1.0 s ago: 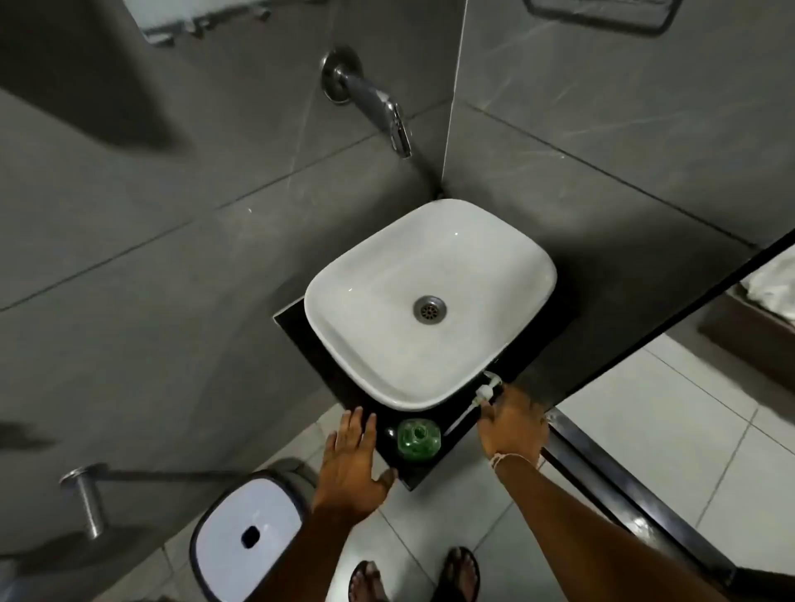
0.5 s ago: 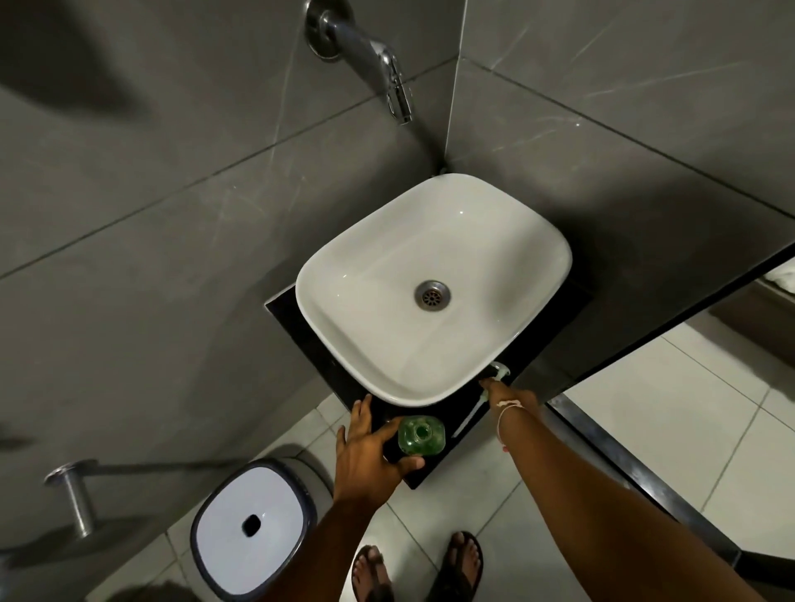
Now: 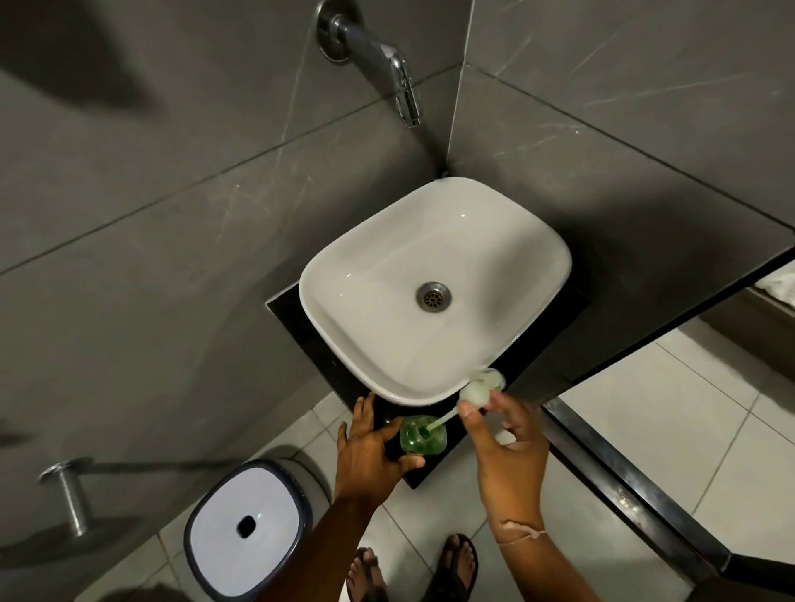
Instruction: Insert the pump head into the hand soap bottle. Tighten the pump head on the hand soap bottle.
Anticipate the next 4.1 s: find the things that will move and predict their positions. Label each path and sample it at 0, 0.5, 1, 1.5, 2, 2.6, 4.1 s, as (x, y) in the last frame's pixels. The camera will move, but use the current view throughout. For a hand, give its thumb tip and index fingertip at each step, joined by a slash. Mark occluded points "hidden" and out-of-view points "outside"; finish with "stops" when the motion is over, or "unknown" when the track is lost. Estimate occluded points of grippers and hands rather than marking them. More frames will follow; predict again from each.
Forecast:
white soap pump head with tube: (479, 390) (423, 431) stops
right hand: (464, 408)/(479, 395) (417, 442)/(430, 415) (411, 440)/(427, 421) (403, 437)/(436, 434) (397, 437)/(433, 426) (408, 438)/(427, 416) (419, 447)/(432, 415)

